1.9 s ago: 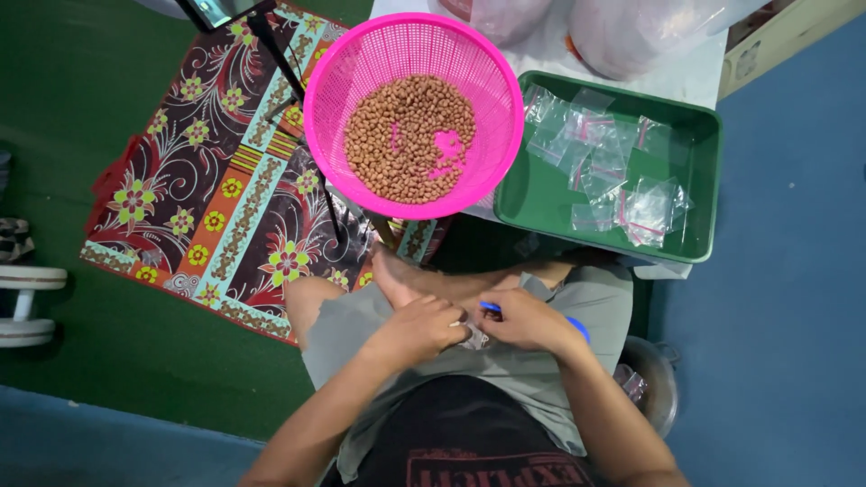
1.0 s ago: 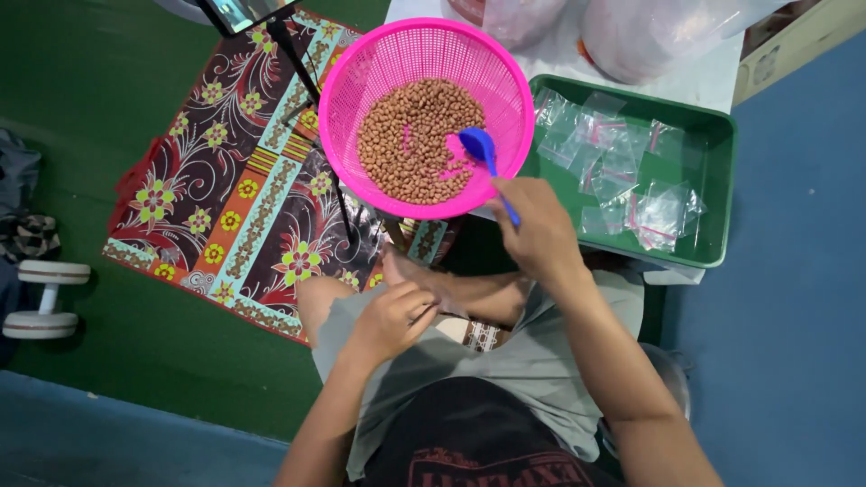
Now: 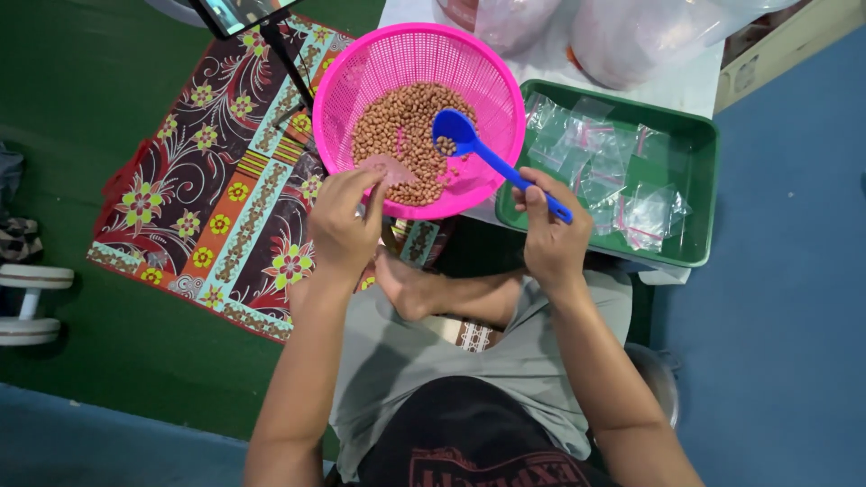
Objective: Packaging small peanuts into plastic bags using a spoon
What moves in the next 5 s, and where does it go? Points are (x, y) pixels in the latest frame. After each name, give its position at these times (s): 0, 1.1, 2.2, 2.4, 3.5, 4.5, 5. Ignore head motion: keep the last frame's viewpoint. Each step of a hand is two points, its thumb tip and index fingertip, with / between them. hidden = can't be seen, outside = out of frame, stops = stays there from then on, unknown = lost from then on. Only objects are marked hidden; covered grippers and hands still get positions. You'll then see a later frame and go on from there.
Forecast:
blue plastic spoon: (495, 162) (499, 160) (497, 166) (470, 176) (505, 300) (597, 269) (619, 109)
small clear zip bag: (387, 172) (407, 174) (413, 176) (413, 173) (460, 299) (649, 222) hidden
left hand: (388, 181)/(383, 177) (406, 186)/(396, 179) (414, 183)/(401, 178) (413, 179)/(396, 175) (454, 304)/(454, 296) (456, 308)/(460, 291) (558, 434)/(589, 421)
right hand: (532, 184)/(521, 173) (528, 191)/(520, 174) (533, 201)/(521, 184) (509, 221)/(502, 203) (467, 302)/(465, 295) (693, 220)/(677, 226) (586, 127)/(603, 74)

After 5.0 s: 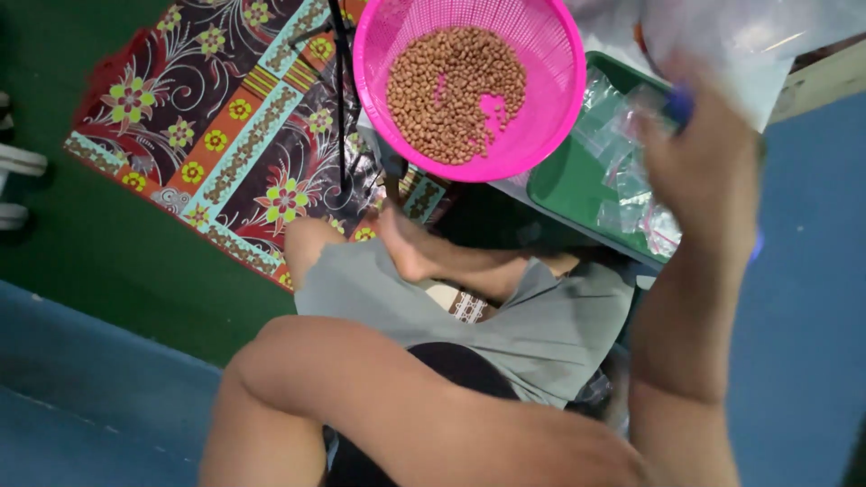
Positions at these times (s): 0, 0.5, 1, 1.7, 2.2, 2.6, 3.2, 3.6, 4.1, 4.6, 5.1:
blue plastic spoon: (683, 108) (667, 408) (660, 363) (655, 354) (650, 362) (564, 315) (535, 289) (521, 292) (522, 315) (549, 300) (545, 214)
small clear zip bag: (614, 216) (614, 216) (614, 216) (614, 216) (624, 207) (525, 294) (479, 285) (475, 282) (478, 279) (476, 282) (434, 247)
left hand: (600, 448)/(640, 441) (509, 301)/(538, 280) (511, 341)/(550, 312) (601, 219)/(607, 207) (606, 208)/(601, 206) (506, 310)/(515, 288) (453, 286)/(458, 277) (473, 286)/(470, 283) (476, 294)/(471, 293) (458, 303)/(478, 288) (429, 261)/(430, 252)
right hand: (643, 122)/(674, 67) (572, 357)/(589, 370) (562, 348)/(581, 357) (562, 346)/(583, 356) (563, 339)/(579, 344) (524, 324)/(530, 294) (506, 297)/(510, 292) (478, 291)/(482, 286) (487, 287)/(484, 284) (492, 290)/(493, 284) (666, 182)/(600, 173)

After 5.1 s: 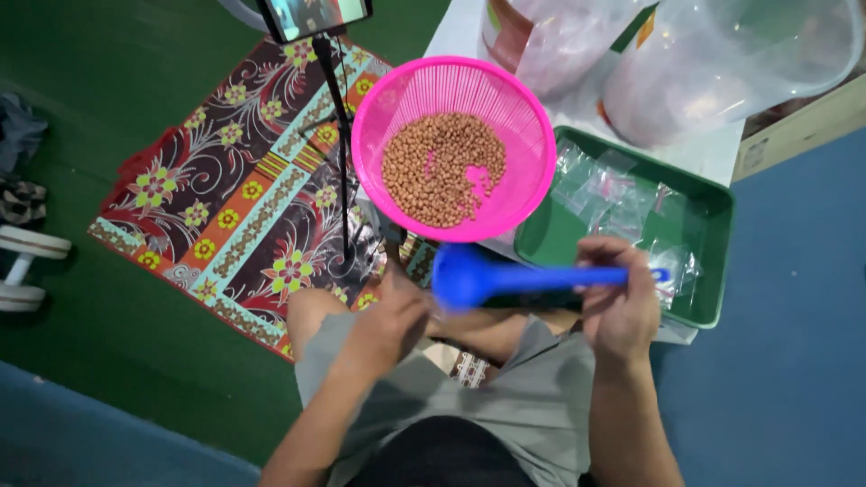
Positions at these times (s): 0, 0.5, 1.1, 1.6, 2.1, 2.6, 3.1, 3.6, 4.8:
blue plastic spoon: (539, 277) (494, 211) (525, 198) (526, 201) (488, 201) (559, 346) (507, 361) (505, 357) (841, 184)
small clear zip bag: (436, 306) (412, 296) (431, 200) (436, 198) (438, 194) (464, 265) (463, 346) (464, 343) outside
left hand: (430, 320)/(431, 311) (410, 304)/(412, 299) (420, 214)/(414, 209) (434, 204)/(432, 204) (438, 204)/(429, 188) (462, 279)/(455, 274) (462, 358)/(466, 334) (465, 346)/(458, 340) (435, 343)/(442, 308)
right hand: (645, 251)/(586, 241) (502, 235)/(501, 220) (561, 222)/(552, 208) (567, 228)/(556, 213) (520, 270)/(519, 245) (588, 346)/(553, 339) (470, 353)/(472, 349) (471, 348)/(472, 342) outside

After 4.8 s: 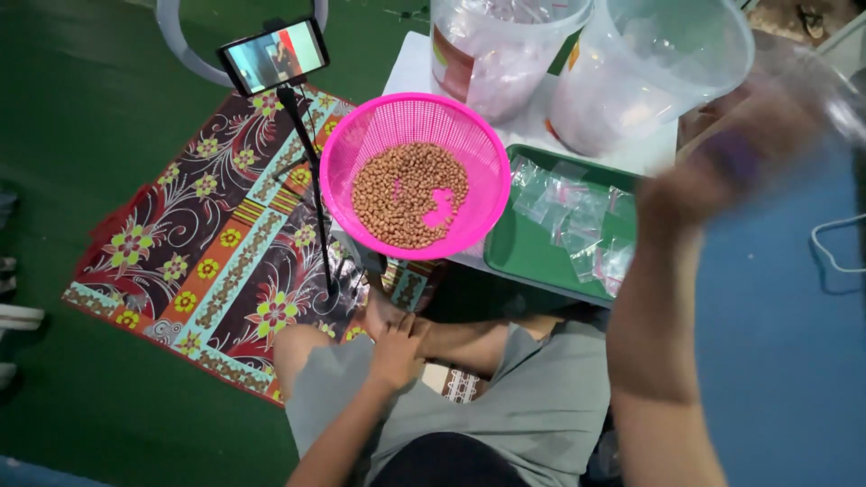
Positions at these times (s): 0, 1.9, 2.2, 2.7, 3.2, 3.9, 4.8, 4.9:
blue plastic spoon: (728, 156) (567, 323) (553, 328) (648, 308) (636, 305) (641, 301) (537, 390) (531, 394)
small clear zip bag: (587, 261) (587, 261) (587, 261) (587, 261) (587, 261) (581, 246) (497, 359) (491, 366)
left hand: (422, 358)/(424, 323) (448, 333)/(429, 341) (390, 311)/(409, 308) (428, 356)/(443, 333) (391, 328)/(379, 310) (431, 385)/(411, 347) (396, 320)/(384, 325) (395, 320)/(383, 325)
right hand: (743, 122)/(763, 92) (493, 327)/(511, 330) (488, 334)/(497, 331) (583, 262)/(598, 254) (576, 276)/(591, 277) (598, 262)/(597, 258) (500, 361)/(502, 350) (493, 362)/(495, 351)

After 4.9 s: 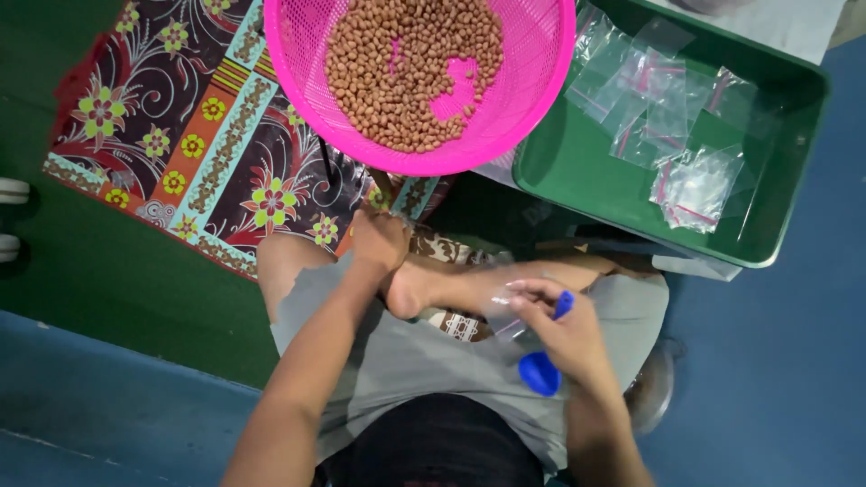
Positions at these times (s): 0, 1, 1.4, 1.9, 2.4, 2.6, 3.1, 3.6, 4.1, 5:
blue plastic spoon: (549, 341) (539, 338) (519, 299) (549, 303) (519, 290) (524, 290) (512, 280) (597, 262) (510, 92) (528, 69)
small clear zip bag: (505, 313) (480, 290) (464, 272) (458, 289) (466, 280) (465, 281) (467, 279) (420, 242) (330, 149) (378, 79)
left hand: (408, 227)/(396, 230) (461, 284)/(456, 276) (464, 293)/(460, 250) (458, 294)/(457, 293) (464, 301)/(461, 292) (461, 299)/(459, 291) (460, 300)/(456, 293) (407, 269)/(409, 256) (333, 173)/(319, 169) (380, 93)/(376, 87)
right hand: (510, 301)/(514, 287) (492, 305)/(499, 297) (479, 284)/(480, 272) (462, 297)/(466, 289) (459, 297)/(470, 282) (466, 292)/(472, 280) (478, 288)/(485, 287) (750, 282)/(648, 227) (521, 132)/(525, 105) (571, 106)/(559, 85)

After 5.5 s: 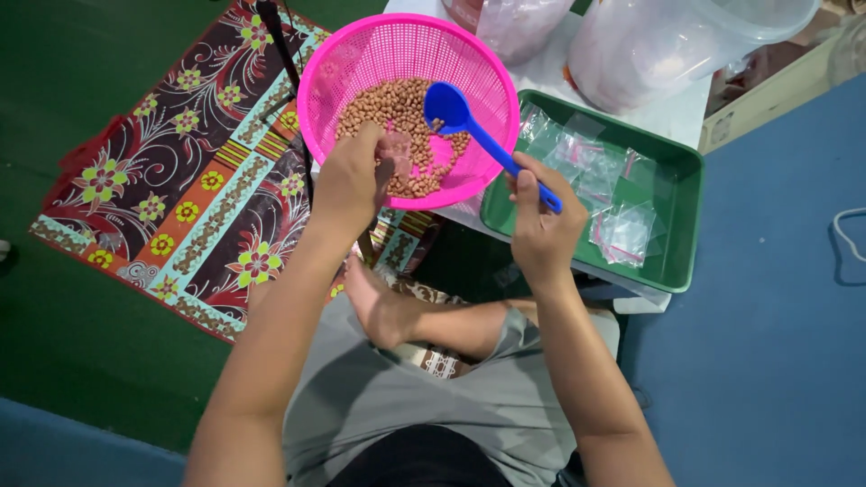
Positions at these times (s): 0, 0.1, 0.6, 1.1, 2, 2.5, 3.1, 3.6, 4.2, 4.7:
blue plastic spoon: (489, 143) (486, 147) (534, 163) (497, 329) (481, 338) (541, 330) (602, 281) (642, 249) (639, 255) (644, 261)
small clear zip bag: (394, 152) (393, 152) (397, 152) (455, 316) (441, 320) (508, 278) hidden hidden hidden hidden
left hand: (390, 164)/(383, 148) (392, 163)/(383, 147) (399, 160)/(396, 150) (447, 323)/(437, 312) (439, 326)/(440, 320) (434, 319)/(429, 296) (437, 335)/(422, 305) stops
right hand: (526, 170)/(514, 155) (523, 178)/(512, 161) (571, 304)/(561, 247) (462, 336)/(461, 299) (445, 322)/(445, 319) (545, 278)/(551, 282) (668, 32)/outside (573, 209)/(583, 210) (572, 219)/(575, 218) (569, 228)/(582, 222)

